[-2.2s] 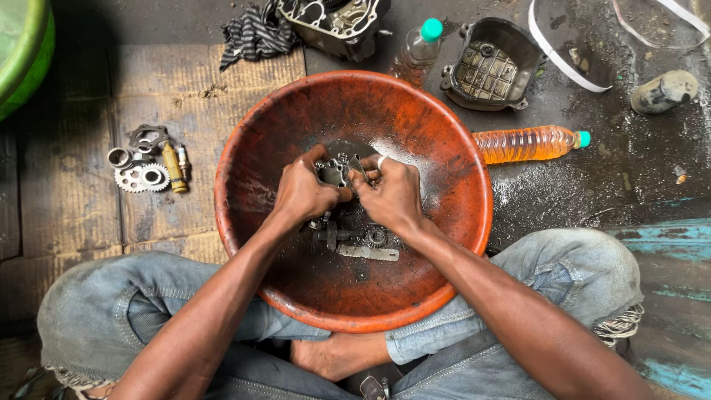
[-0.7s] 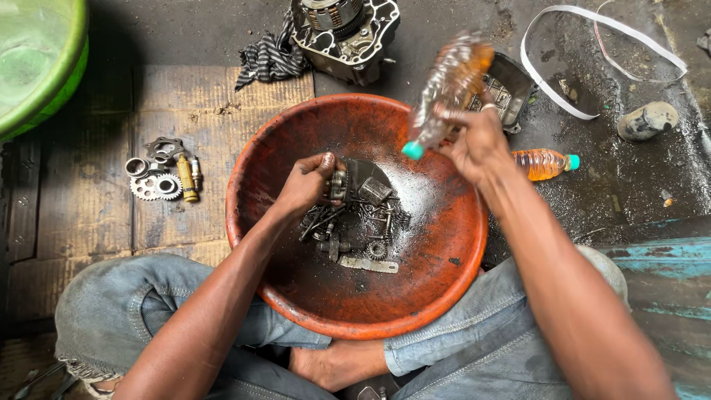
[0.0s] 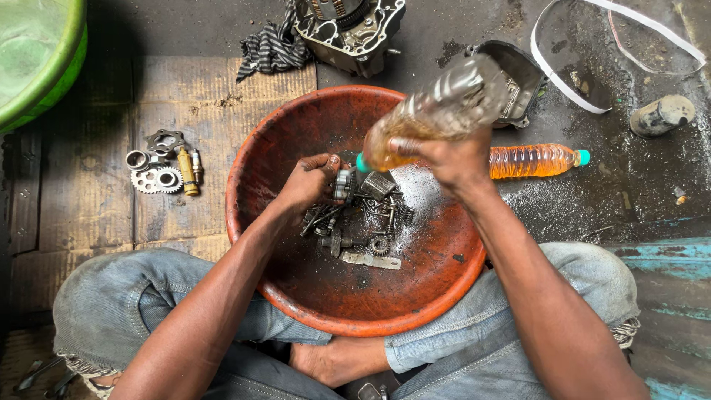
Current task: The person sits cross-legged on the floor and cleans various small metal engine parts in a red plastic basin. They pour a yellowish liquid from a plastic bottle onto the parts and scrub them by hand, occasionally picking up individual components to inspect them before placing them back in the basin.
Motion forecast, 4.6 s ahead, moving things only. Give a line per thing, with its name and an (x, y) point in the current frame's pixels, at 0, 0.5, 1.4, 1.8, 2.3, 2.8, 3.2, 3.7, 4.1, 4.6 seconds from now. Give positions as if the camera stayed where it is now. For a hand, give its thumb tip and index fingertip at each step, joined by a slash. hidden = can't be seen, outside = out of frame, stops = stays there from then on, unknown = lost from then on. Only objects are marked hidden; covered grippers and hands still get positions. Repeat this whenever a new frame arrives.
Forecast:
metal oil pump with black gear: (342, 184) (342, 186) (332, 172) (332, 175) (328, 163) (313, 163) (308, 160) (318, 159) (323, 167) (318, 170)
left hand: (338, 158)/(350, 171) (342, 159)/(345, 171) (321, 154)/(327, 169) (317, 160)/(331, 162) (309, 150)/(330, 168) (303, 163)/(331, 159) (306, 163)/(331, 157) (305, 153)/(333, 158) (312, 152)/(327, 154) (309, 146)/(334, 154)
right hand: (411, 132)/(420, 105) (399, 135)/(427, 94) (393, 138)/(420, 102) (396, 137)/(411, 108) (386, 150)/(407, 111) (392, 143)/(413, 112) (401, 137)/(414, 114) (398, 142)/(414, 115) (400, 144)/(422, 112) (410, 139)/(429, 107)

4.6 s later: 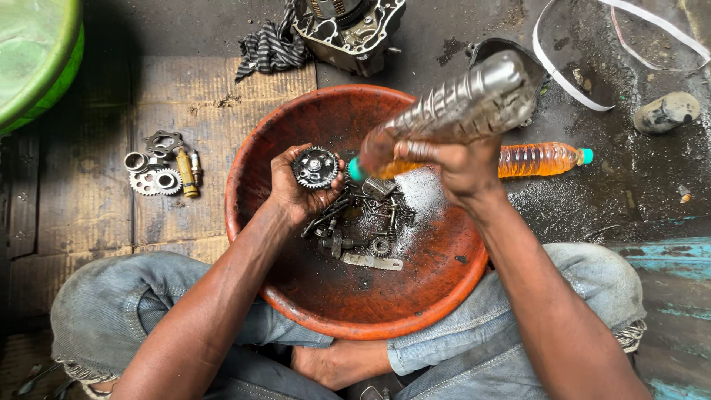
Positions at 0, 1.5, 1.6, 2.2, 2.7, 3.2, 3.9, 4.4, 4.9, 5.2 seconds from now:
partly filled clear plastic bottle with teal cap: (447, 116) (441, 109) (445, 106) (437, 112) (442, 108) (446, 101) (419, 124) (425, 123) (421, 123) (416, 123)
metal oil pump with black gear: (315, 168) (325, 170) (328, 172) (327, 174) (330, 175) (326, 176) stops
left hand: (307, 143)/(332, 152) (321, 152)/(347, 161) (322, 152)/(351, 163) (323, 154)/(350, 164) (321, 155)/(349, 160) (322, 152)/(338, 156) (326, 155)/(339, 157) (314, 147)/(330, 148) (323, 150)/(339, 154) (316, 149)/(335, 151)
right hand: (410, 137)/(429, 103) (411, 125)/(429, 96) (413, 123)/(428, 100) (408, 131)/(427, 96) (422, 114)/(440, 90) (415, 120)/(430, 94) (385, 150)/(410, 102) (384, 147)/(413, 101) (377, 156)/(401, 115) (379, 152)/(408, 107)

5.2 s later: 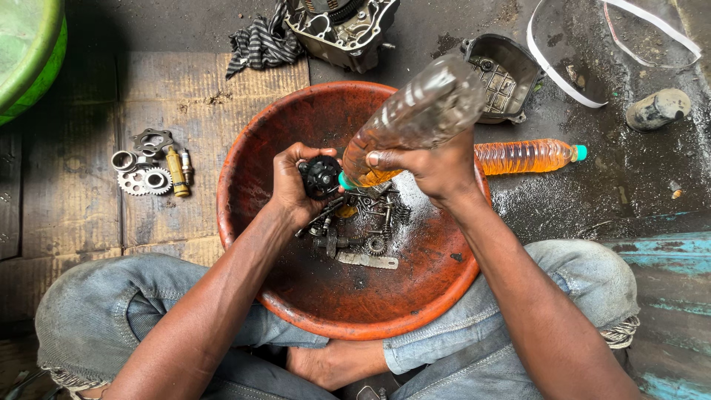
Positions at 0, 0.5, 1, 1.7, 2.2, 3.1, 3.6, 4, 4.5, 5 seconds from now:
partly filled clear plastic bottle with teal cap: (412, 122) (425, 117) (415, 123) (431, 109) (435, 106) (432, 108) (441, 108) (448, 102) (450, 103) (457, 98)
metal oil pump with black gear: (320, 177) (321, 181) (323, 186) (329, 176) (330, 174) (333, 176) (333, 176) (339, 172) (345, 173) (345, 166)
left hand: (312, 149)/(331, 151) (311, 149)/(338, 156) (321, 153)/(343, 162) (322, 147)/(353, 162) (323, 150)/(354, 169) (323, 154)/(346, 165) (320, 154)/(351, 159) (327, 153)/(347, 160) (361, 190)/(344, 155) (357, 187)/(334, 136)
right hand: (375, 152)/(405, 107) (389, 151)/(404, 111) (377, 164)/(394, 120) (390, 134)/(408, 104) (387, 134)/(409, 98) (388, 129)/(421, 91) (393, 135)/(424, 96) (400, 130)/(425, 98) (404, 137)/(441, 88) (417, 123)/(444, 88)

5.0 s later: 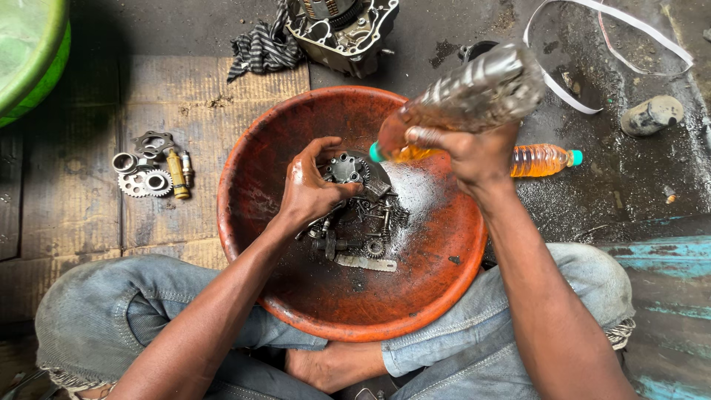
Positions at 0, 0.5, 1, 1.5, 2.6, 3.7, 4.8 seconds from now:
partly filled clear plastic bottle with teal cap: (460, 104) (460, 105) (458, 106) (453, 107) (448, 105) (413, 76) (413, 76)
metal oil pump with black gear: (348, 170) (352, 176) (347, 180) (351, 181) (352, 182) (331, 178) (352, 181)
left hand: (359, 191)/(337, 141) (355, 197)/(346, 147) (343, 196)/(348, 136) (346, 199)/(354, 139) (352, 199)/(354, 135) (336, 193)/(327, 118) (356, 206)/(347, 120)
right hand: (420, 129)/(447, 95) (420, 128)/(440, 98) (411, 134)/(434, 96) (408, 133)/(429, 104) (408, 127)/(428, 94) (440, 104)/(419, 115) (408, 151)/(348, 170)

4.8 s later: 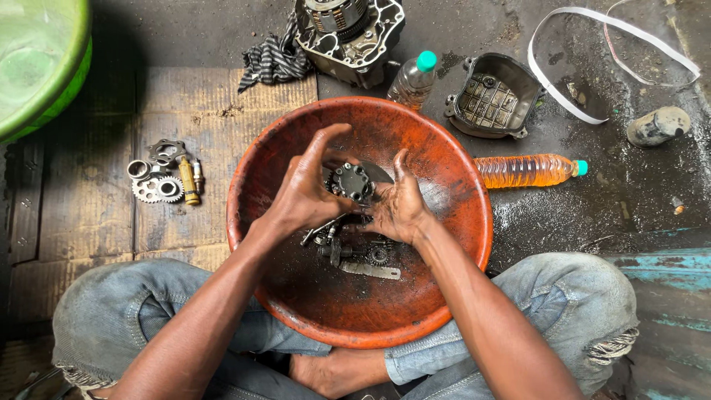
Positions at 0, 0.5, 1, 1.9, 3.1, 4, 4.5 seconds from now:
metal oil pump with black gear: (352, 183) (347, 179) (355, 191) (351, 189) (358, 197) (358, 204) (373, 197)
left hand: (356, 208)/(347, 124) (352, 201)/(344, 126) (351, 214)/(356, 140) (356, 210)/(355, 137) (351, 219)/(363, 149) (344, 223)/(367, 162) (357, 221)/(372, 160)
right hand: (409, 154)/(350, 173) (400, 160)/(338, 201) (408, 153)/(344, 176) (422, 155)/(360, 201) (405, 158)/(352, 186) (409, 151)/(347, 179) (419, 154)/(351, 168)

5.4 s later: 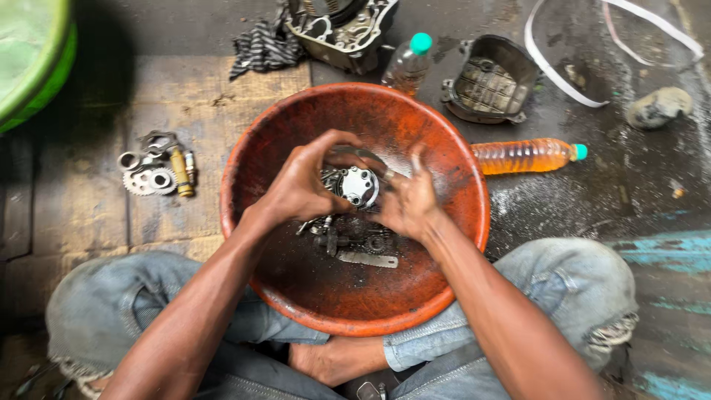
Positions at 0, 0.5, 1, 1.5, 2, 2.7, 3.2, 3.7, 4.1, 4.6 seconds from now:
metal oil pump with black gear: (359, 187) (346, 173) (352, 140) (371, 150) (349, 156) (324, 152) hidden hidden hidden (310, 164)
left hand: (349, 211)/(359, 147) (337, 194)/(341, 125) (345, 178)/(385, 158) (371, 185)/(422, 172) (352, 184)/(401, 173) (325, 175)/(362, 159) (358, 165)/(382, 148) (354, 166)/(390, 146) (328, 165)/(366, 142) (307, 180)/(305, 144)
right hand: (429, 145)/(359, 163) (439, 117)/(399, 160) (396, 204)/(408, 195) (400, 204)/(407, 193) (399, 204)/(409, 192) (397, 209)/(407, 193) (400, 207)/(406, 194) (396, 203)/(405, 193) (397, 203)/(404, 192) (394, 204)/(397, 186)

